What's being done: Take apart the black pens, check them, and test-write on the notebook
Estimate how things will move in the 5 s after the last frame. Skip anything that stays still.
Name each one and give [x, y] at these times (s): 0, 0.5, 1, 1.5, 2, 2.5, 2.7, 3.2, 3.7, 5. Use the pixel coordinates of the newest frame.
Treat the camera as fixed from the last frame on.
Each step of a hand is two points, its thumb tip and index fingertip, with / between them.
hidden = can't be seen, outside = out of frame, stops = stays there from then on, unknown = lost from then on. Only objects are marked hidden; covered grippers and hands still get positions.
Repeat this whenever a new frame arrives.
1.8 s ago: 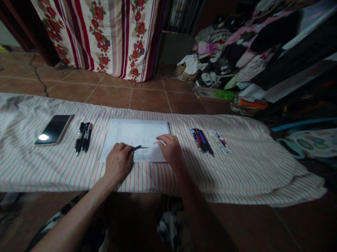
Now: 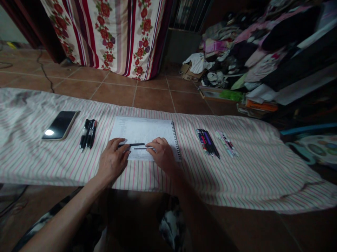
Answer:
black pen barrel: [131, 144] [130, 145] [130, 144] [130, 144] [131, 144] [132, 145] [133, 144] [135, 144] [137, 140] [140, 145]
thin pen ink refill: [142, 148] [142, 149] [141, 149] [141, 148] [140, 146] [143, 142] [156, 135] [171, 132] [176, 132] [174, 132]
left hand: [129, 151]/[130, 147] [124, 150]/[127, 149] [126, 149]/[128, 149] [126, 148]/[127, 148] [129, 150]/[130, 148] [133, 151]/[134, 144] [132, 148]/[134, 142] [133, 145]/[136, 143] [135, 146]/[140, 138] [139, 148]/[144, 143]
right hand: [147, 148]/[146, 147] [149, 149]/[148, 149] [151, 147]/[150, 149] [151, 145]/[150, 148] [149, 144]/[148, 144] [145, 141]/[144, 141] [158, 133]/[156, 135] [172, 130]/[170, 130] [175, 129]/[172, 129] [172, 131]/[168, 132]

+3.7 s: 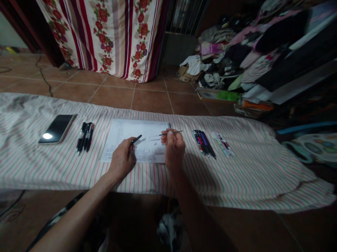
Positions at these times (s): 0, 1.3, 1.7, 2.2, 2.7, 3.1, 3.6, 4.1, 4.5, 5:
black pen barrel: [133, 142] [136, 146] [137, 146] [137, 146] [139, 149] [138, 149] [134, 147] stops
thin pen ink refill: [171, 133] [169, 134] [168, 134] [164, 136] [155, 139] [149, 141] hidden hidden hidden hidden
left hand: [131, 148]/[136, 140] [135, 150]/[140, 145] [136, 150]/[140, 145] [136, 150]/[141, 145] [140, 152]/[144, 148] [139, 152]/[142, 148] [135, 150]/[138, 146] stops
right hand: [170, 131]/[167, 131] [167, 133]/[164, 133] [167, 132]/[164, 133] [162, 134]/[159, 134] [152, 139]/[148, 139] [154, 136]/[149, 136] [157, 142]/[153, 140] [157, 145]/[153, 144] [156, 141]/[153, 138] [154, 139]/[153, 138]

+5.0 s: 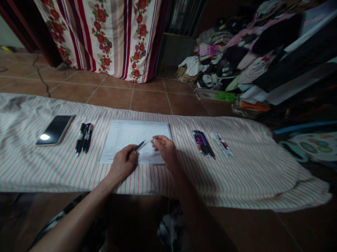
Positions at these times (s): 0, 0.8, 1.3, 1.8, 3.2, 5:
black pen barrel: [135, 149] [137, 151] [137, 151] [137, 151] [137, 151] [143, 145]
silver pen tip cone: [152, 141] [149, 142] [148, 143] [148, 143] [147, 145] [163, 138]
right hand: [154, 140]/[153, 139] [152, 140]/[150, 139] [151, 141]/[149, 141] [150, 142]/[148, 142] [148, 144]/[147, 144] [159, 139]/[160, 140]

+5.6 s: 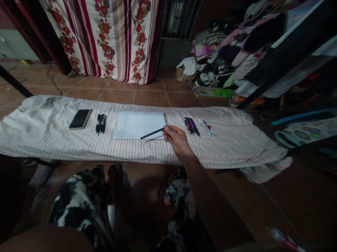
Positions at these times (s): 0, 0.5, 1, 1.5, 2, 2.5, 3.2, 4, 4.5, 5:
black pen barrel: [153, 133] [146, 158] [141, 216] outside outside [134, 241] [140, 231] [139, 225] [138, 226] [138, 232]
silver pen tip cone: [165, 128] [168, 149] [163, 209] outside outside [155, 236] [156, 229] [157, 223] stops
right hand: [165, 127]/[166, 128] [163, 151]/[164, 150] [156, 218]/[157, 206] outside/[154, 226] outside/[148, 248] [153, 245]/[150, 223] [159, 228]/[157, 224] [159, 224]/[155, 221] [156, 227]/[152, 221] [155, 231]/[152, 220]

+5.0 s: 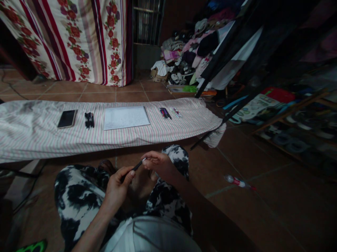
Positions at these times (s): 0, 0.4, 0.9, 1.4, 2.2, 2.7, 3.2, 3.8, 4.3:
black pen barrel: [134, 169] [134, 168] [134, 167] [135, 167] [133, 167] [134, 167] [134, 165] [138, 163] [163, 136]
left hand: [134, 171]/[137, 170] [134, 171]/[136, 169] [134, 170]/[136, 168] [135, 170]/[137, 168] [133, 172]/[136, 168] [134, 171]/[136, 169] [132, 170]/[134, 167] [136, 165]/[140, 170] [127, 149]/[129, 144]
right hand: [143, 162]/[141, 160] [143, 161]/[142, 161] [143, 160]/[142, 159] [143, 159]/[142, 159] [142, 159]/[142, 162] [142, 159]/[142, 162] [141, 157]/[140, 155] [141, 163]/[136, 159] [152, 136]/[150, 136]

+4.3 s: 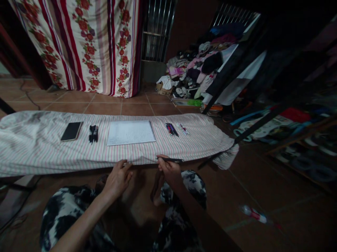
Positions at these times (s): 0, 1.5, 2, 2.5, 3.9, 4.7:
black pen barrel: [170, 160] [121, 137] [120, 137] hidden [122, 136] [127, 131]
left hand: [130, 171]/[132, 164] [113, 151]/[116, 147] stops
right hand: [159, 159]/[156, 157] [112, 138]/[113, 140] [112, 138]/[112, 140] unknown

